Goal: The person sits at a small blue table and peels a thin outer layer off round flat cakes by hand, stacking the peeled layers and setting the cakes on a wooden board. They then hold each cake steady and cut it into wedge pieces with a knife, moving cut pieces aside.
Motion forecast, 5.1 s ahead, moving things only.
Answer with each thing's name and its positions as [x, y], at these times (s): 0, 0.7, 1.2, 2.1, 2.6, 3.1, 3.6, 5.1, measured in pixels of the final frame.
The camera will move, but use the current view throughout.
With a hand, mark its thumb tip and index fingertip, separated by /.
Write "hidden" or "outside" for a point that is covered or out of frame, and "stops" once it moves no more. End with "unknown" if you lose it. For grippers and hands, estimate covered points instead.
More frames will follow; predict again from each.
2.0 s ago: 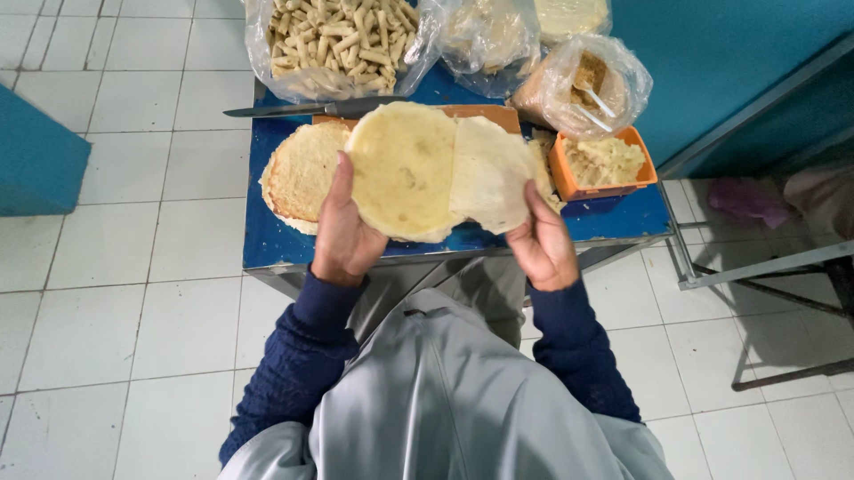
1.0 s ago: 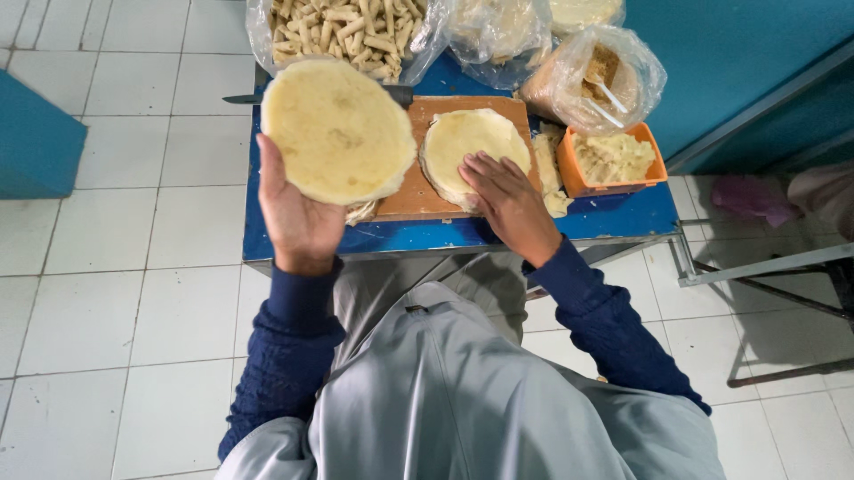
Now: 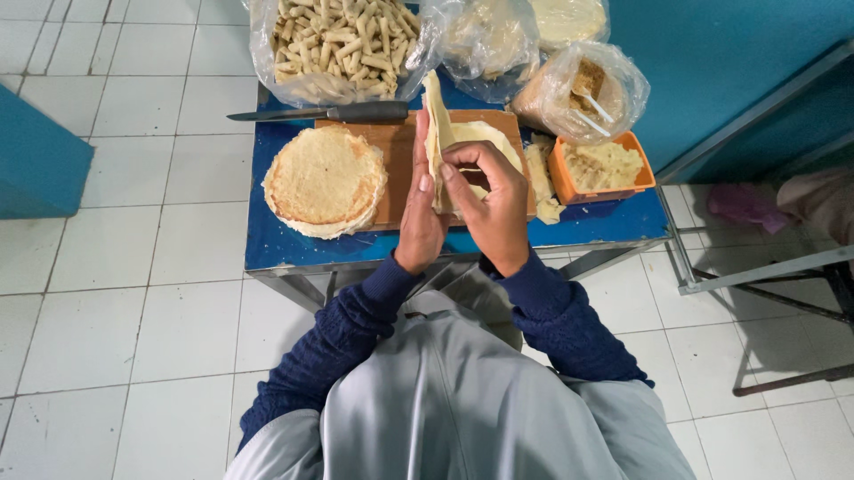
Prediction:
stack of thin yellow round wrappers: [436, 140] [456, 148] [460, 151] [458, 169] [454, 172] [440, 177] [399, 188] [436, 157]
thin pale wrapper sheet: hidden hidden hidden [489, 186] [481, 187] [483, 182] [510, 211] [484, 152]
left hand: [427, 171]/[421, 113] [434, 174]/[452, 145] [445, 183]/[446, 135] [437, 176]/[441, 180] [428, 174]/[432, 174] [414, 170]/[416, 166] [339, 168]/[354, 162] [409, 167]/[409, 162]
right hand: [443, 166]/[447, 160] [456, 178]/[456, 170] [461, 173]/[460, 171] [519, 172]/[511, 171] [494, 172]/[483, 152] [509, 197]/[495, 181] [569, 211]/[550, 195] [472, 171]/[474, 157]

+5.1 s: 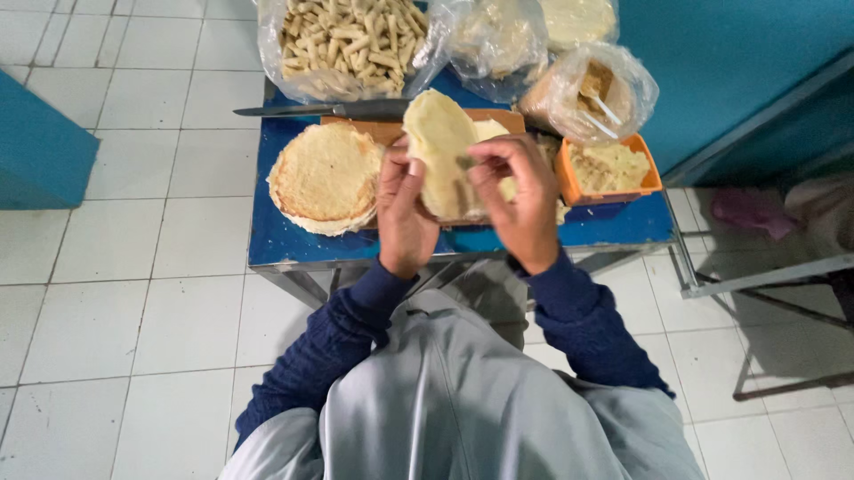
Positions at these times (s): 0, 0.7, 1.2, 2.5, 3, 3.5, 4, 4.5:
stack of thin yellow round wrappers: [442, 156] [460, 180] [465, 182] [454, 187] [444, 188] [411, 167] [319, 165] [330, 168]
thin pale wrapper sheet: hidden hidden hidden hidden [482, 204] [500, 200] [480, 155] [474, 161]
left hand: [414, 165]/[415, 160] [453, 213]/[453, 211] [458, 224]/[457, 225] [435, 206]/[437, 192] [415, 211]/[420, 195] [359, 179]/[365, 162] [274, 173]/[254, 145] [289, 176]/[278, 162]
right hand: [477, 170]/[480, 156] [469, 188]/[472, 186] [469, 197]/[473, 196] [484, 196]/[478, 170] [496, 199]/[475, 186] [550, 202]/[533, 187] [485, 189]/[471, 162] [467, 191]/[455, 162]

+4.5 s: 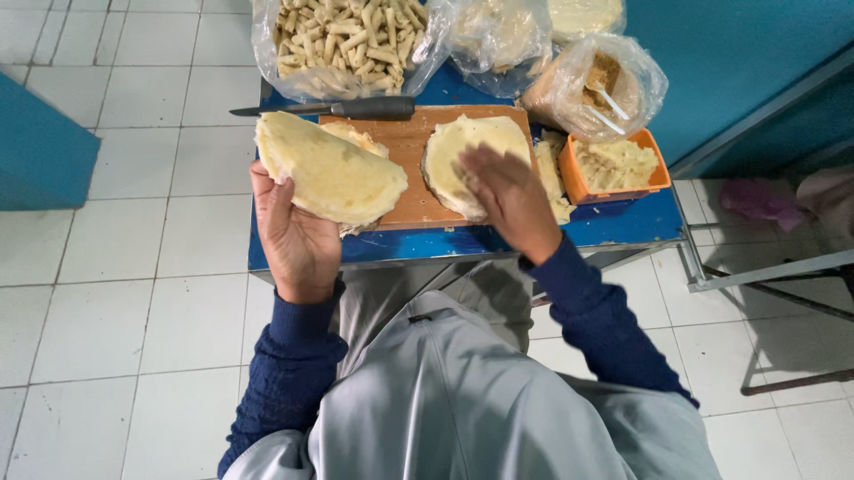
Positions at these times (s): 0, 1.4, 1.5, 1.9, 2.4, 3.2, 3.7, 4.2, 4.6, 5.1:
stack of thin yellow round wrappers: [330, 169] [439, 163] [439, 167] [439, 181] [431, 181] [406, 184] [329, 173] [335, 178] stops
thin pale wrapper sheet: [476, 163] [501, 164] [501, 164] [501, 164] [501, 164] [501, 164] [501, 164] hidden hidden hidden
thin pale wrapper sheet: hidden hidden hidden [469, 190] [479, 183] [466, 201] [577, 182] [482, 154] [477, 163] [479, 164]
left hand: [288, 178]/[276, 164] [403, 157]/[401, 153] [404, 166]/[403, 160] [430, 186]/[415, 162] [415, 149]/[411, 154] [371, 164]/[368, 170] [282, 160]/[297, 154] [277, 173]/[295, 146] [278, 175]/[294, 149] [284, 177]/[294, 150]
right hand: [470, 189]/[457, 160] [499, 160]/[491, 160] [499, 166]/[485, 162] [472, 162]/[473, 161] [500, 174]/[496, 165] [501, 196]/[485, 190] [613, 171]/[596, 165] [485, 197]/[467, 170] [471, 210]/[463, 181] [479, 138]/[486, 119]

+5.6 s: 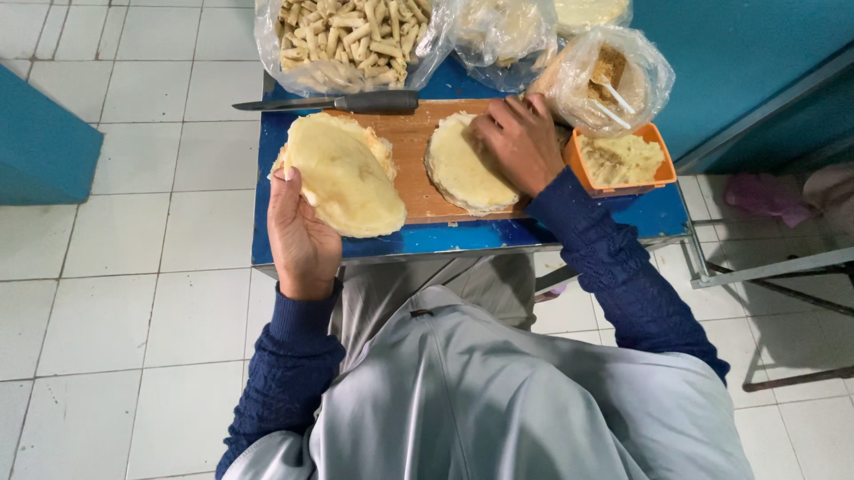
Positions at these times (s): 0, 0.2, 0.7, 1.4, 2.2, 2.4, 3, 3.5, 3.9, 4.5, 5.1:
stack of thin yellow round wrappers: [343, 176] [343, 176] [347, 169] [414, 161] [415, 205] [414, 217] [339, 179] [328, 180] [336, 174] [434, 149] [445, 178]
thin pale wrapper sheet: hidden hidden hidden hidden [462, 202] [468, 215] [562, 126] [480, 159] [479, 161] [487, 163] [487, 163]
left hand: [288, 168]/[299, 141] [289, 169]/[298, 141] [297, 167]/[309, 139] [402, 172]/[405, 170] [384, 182]/[392, 182] [376, 186]/[393, 190] [279, 178]/[288, 166] [264, 182]/[273, 174] [271, 176]/[283, 166] [416, 162]/[416, 161] [434, 187]/[426, 180]
right hand: [477, 133]/[482, 130] [481, 133]/[481, 121] [471, 171]/[465, 126] [421, 182]/[433, 162] [491, 193]/[470, 181] [493, 205]/[480, 189] [561, 144]/[554, 124] [490, 200]/[470, 172] [453, 182]/[443, 137] [427, 190]/[450, 161] [461, 195]/[453, 192]

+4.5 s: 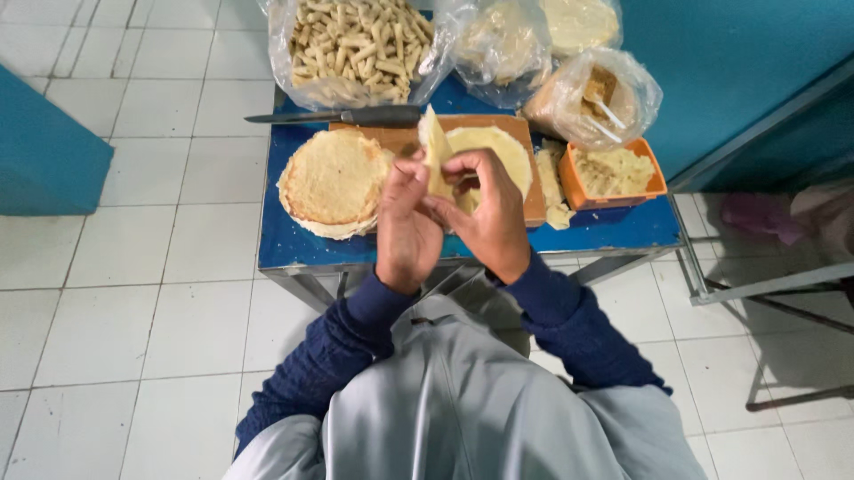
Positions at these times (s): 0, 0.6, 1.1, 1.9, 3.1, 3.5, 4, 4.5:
stack of thin yellow round wrappers: [435, 160] [446, 188] [448, 198] [445, 202] [416, 186] [368, 174] stops
thin pale wrapper sheet: hidden hidden hidden hidden [493, 205] [560, 197] [544, 191] [498, 221]
left hand: [418, 173]/[419, 172] [435, 197]/[427, 190] [437, 216]/[431, 209] [424, 210]/[433, 209] [356, 171]/[369, 175] [333, 156]/[322, 154] [520, 231]/[521, 196] [478, 199]/[506, 188]
right hand: [428, 200]/[451, 172] [461, 206]/[454, 202] [451, 213]/[450, 210] [457, 211]/[461, 208] [530, 200]/[518, 183] [590, 179]/[585, 154] [577, 177]/[559, 163] [519, 224]/[521, 206]

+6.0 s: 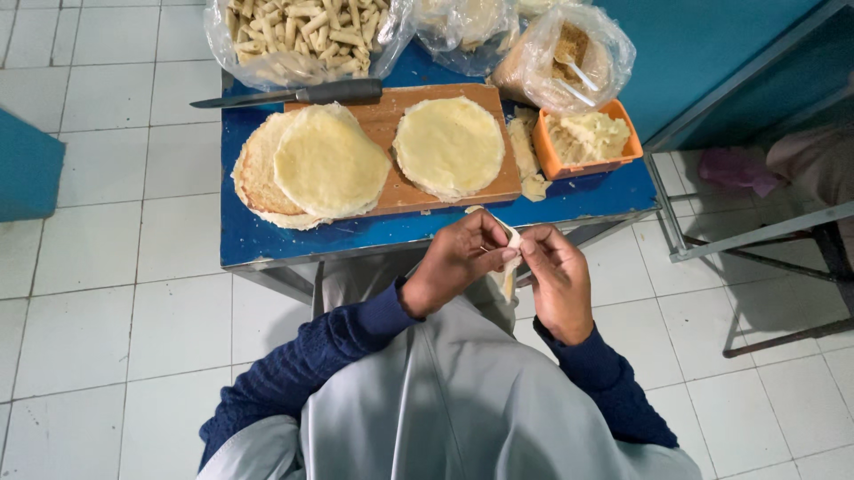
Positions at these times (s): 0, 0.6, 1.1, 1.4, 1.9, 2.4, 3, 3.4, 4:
thin pale wrapper sheet: [510, 256] [503, 256] [509, 244] [502, 261] [493, 266] [489, 261] [492, 248] [488, 258] [479, 254]
left hand: [512, 252]/[505, 242] [503, 248]/[500, 249] [502, 249]/[494, 241] [492, 255]/[493, 240] [491, 239]/[486, 224] [480, 234]/[484, 232] [473, 214]/[467, 214] [485, 242]/[484, 237] [470, 243]/[484, 225]
right hand: [528, 242]/[522, 245] [537, 245]/[529, 250] [541, 239]/[521, 230] [517, 248]/[513, 240] [530, 255]/[528, 247] [513, 238]/[516, 235] [537, 238]/[526, 232] [498, 244]/[504, 234] [496, 237]/[500, 229]

